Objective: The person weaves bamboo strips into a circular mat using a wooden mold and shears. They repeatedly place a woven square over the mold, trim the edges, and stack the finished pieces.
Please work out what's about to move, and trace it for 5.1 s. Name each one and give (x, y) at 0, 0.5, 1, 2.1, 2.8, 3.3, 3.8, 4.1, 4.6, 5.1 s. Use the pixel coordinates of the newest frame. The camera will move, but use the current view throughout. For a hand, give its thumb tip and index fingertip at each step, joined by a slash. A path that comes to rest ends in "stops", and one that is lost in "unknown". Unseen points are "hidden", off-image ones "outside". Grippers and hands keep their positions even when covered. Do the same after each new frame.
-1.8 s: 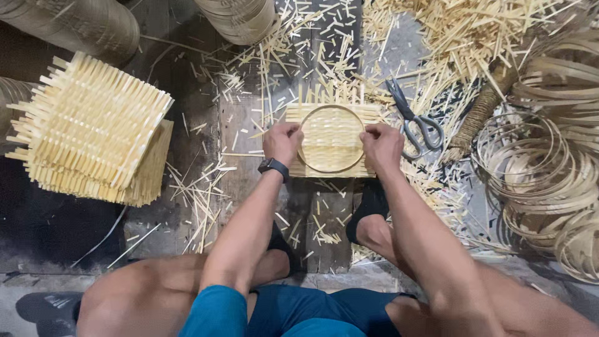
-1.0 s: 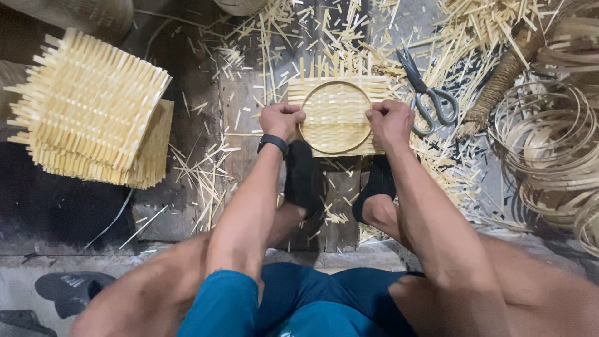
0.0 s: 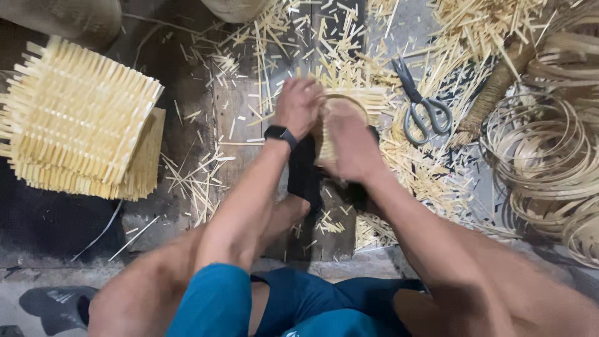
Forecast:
woven bamboo mat: (339, 126) (338, 109) (329, 124) (334, 122) hidden hidden hidden hidden hidden hidden
thin bamboo ring: (339, 126) (334, 114) (330, 124) (333, 123) hidden hidden hidden hidden hidden hidden
round wooden mold: hidden hidden hidden hidden (327, 136) (330, 119) (333, 120) (321, 119) (329, 121) (327, 118)
metal shears: (418, 101) (418, 101) (418, 101) (418, 101) (418, 101) (418, 101) (415, 110) (409, 131) (381, 116) (372, 113)
left hand: (317, 102)/(317, 94) (326, 81)/(326, 78) (326, 86)/(324, 89) (313, 108)/(303, 103) (287, 157)/(289, 147) (283, 121)/(277, 105) (331, 142)/(328, 102) (334, 137)/(315, 94) (334, 148)/(335, 105) (342, 136)/(318, 100)
right hand: (331, 150)/(341, 117) (312, 152)/(313, 118) (339, 85)/(341, 92) (411, 54)/(420, 45) (319, 160)/(324, 107) (321, 137)/(324, 96) (413, 139)/(427, 130) (398, 142)/(416, 137) (391, 124)/(404, 113) (383, 123)/(405, 108)

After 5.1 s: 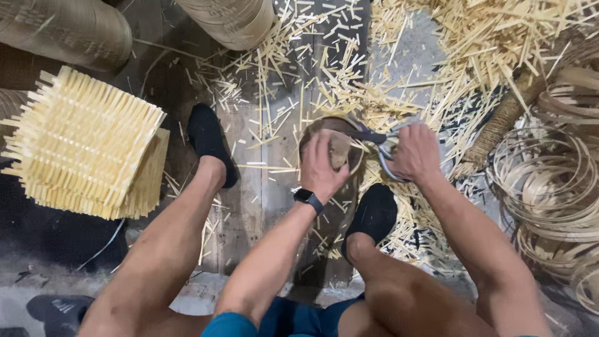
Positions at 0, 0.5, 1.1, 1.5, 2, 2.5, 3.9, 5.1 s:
round wooden mold: (331, 147) (334, 151) (323, 151) (327, 151) (328, 150) (331, 153) (338, 163) (338, 163)
metal shears: (379, 140) (379, 136) (381, 140) (380, 137) (373, 136) (374, 134) (427, 116) (427, 116)
left hand: (345, 165)/(322, 129) (334, 175)/(332, 133) (339, 170)/(311, 130) (327, 176)/(328, 131) (337, 168)/(315, 127) (326, 174)/(340, 133) (331, 138)/(330, 131) (315, 185)/(317, 183)
right hand: (389, 152)/(412, 138) (393, 146)/(410, 139) (386, 149)/(406, 140) (385, 145)/(405, 134) (383, 146)/(406, 134) (394, 143)/(412, 139) (361, 152)/(364, 152) (358, 175)/(362, 177)

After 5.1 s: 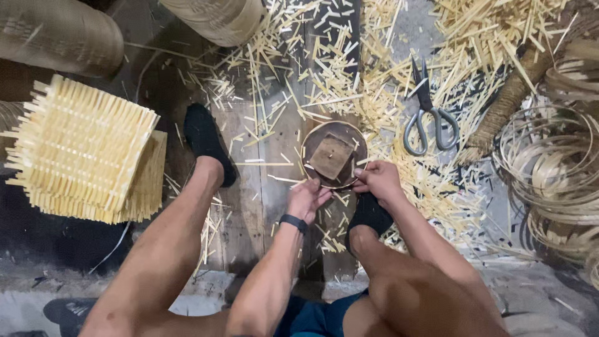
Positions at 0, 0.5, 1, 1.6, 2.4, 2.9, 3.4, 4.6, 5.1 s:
woven bamboo mat: hidden hidden (319, 155) (308, 128) outside outside stops
thin bamboo ring: (334, 154) (329, 156) (319, 155) (308, 128) outside outside stops
round wooden mold: (333, 155) (333, 155) (375, 153) (420, 138) (418, 139) (378, 135) (327, 144) hidden hidden
woven bamboo mat: (82, 145) (82, 145) (82, 145) (82, 145) (82, 145) (82, 145) (71, 161) (335, 150) (337, 150)
left hand: (315, 181)/(317, 179) (305, 166)/(302, 166) (288, 139)/(293, 141) (322, 162)/(326, 147) outside (315, 126)/(315, 121) (144, 135)/(116, 117) (302, 151)/(283, 139) (299, 152)/(288, 141)
right hand: (357, 169)/(361, 171) (343, 176)/(366, 134) (392, 140)/(391, 140) (402, 143)/(440, 122) (401, 146)/(438, 124) (398, 136)/(394, 119) (350, 157)/(347, 166) (366, 151)/(367, 142) (453, 145)/(463, 140)

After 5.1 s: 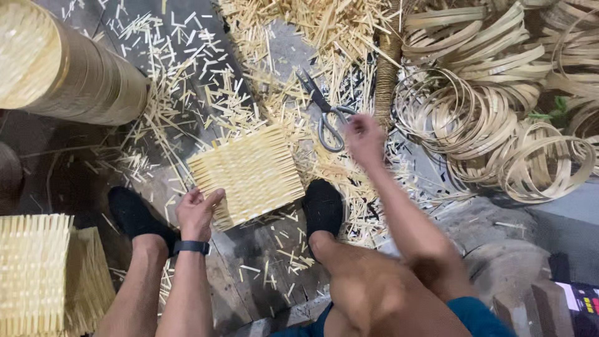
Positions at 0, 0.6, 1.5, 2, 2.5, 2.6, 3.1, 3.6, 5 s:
thin bamboo ring: hidden hidden (303, 258) (296, 277) (206, 193) (231, 200) (238, 198) (253, 181) (255, 169)
left hand: (219, 192)/(206, 186) (172, 185)/(145, 182) (235, 213)/(244, 216) (183, 187)/(215, 236) (127, 190)/(150, 196) (156, 185)/(173, 195) (173, 179)/(180, 199) (216, 190)/(215, 189) (222, 177)/(218, 177)
right hand: (344, 130)/(350, 122) (417, 137)/(416, 133) (254, 236)/(257, 216) (228, 251)/(228, 242) (265, 135)/(251, 154) (262, 145)/(256, 164) (258, 153)/(271, 170) (280, 167)/(285, 159) (282, 152)/(286, 148)

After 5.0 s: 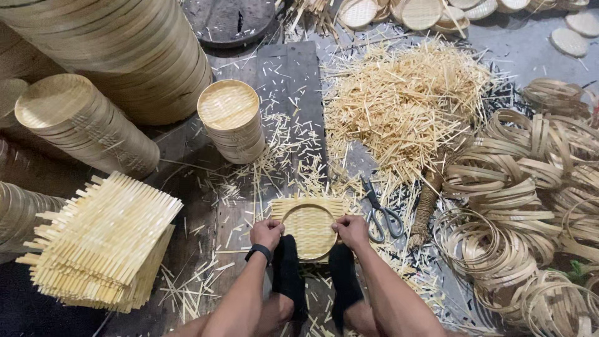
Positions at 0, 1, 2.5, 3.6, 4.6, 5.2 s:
metal shears: (378, 210) (378, 210) (378, 210) (378, 210) (383, 222) (352, 224)
left hand: (282, 228)/(278, 227) (310, 198)/(310, 197) (308, 198)/(302, 206) (305, 218)/(294, 204) (326, 248)/(323, 217) (329, 245)/(311, 212)
right hand: (335, 226)/(338, 224) (311, 253)/(312, 264) (319, 194)/(320, 204) (346, 207)/(350, 197) (385, 243)/(387, 239) (362, 238)/(374, 229)

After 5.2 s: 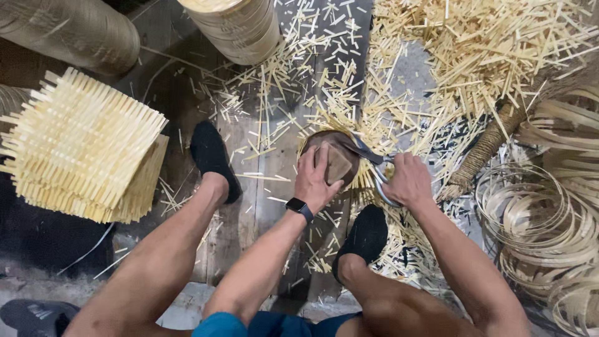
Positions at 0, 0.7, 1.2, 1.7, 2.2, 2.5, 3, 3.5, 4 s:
round wooden mold: (330, 160) (328, 162) (332, 159) (330, 164) (331, 160) (334, 163) (333, 165) (336, 168) (337, 172)
left hand: (340, 184)/(323, 142) (321, 185)/(339, 145) (332, 182)/(326, 137) (326, 184)/(336, 144) (343, 182)/(326, 138) (340, 187)/(338, 141) (346, 183)/(333, 141) (336, 193)/(354, 152) (329, 192)/(361, 168)
right hand: (385, 178)/(403, 169) (387, 169)/(408, 161) (385, 168)/(409, 162) (383, 171)/(405, 162) (384, 174)/(409, 164) (393, 172)/(408, 165) (390, 169)/(408, 161) (394, 170)/(410, 161) (397, 168)/(406, 162)

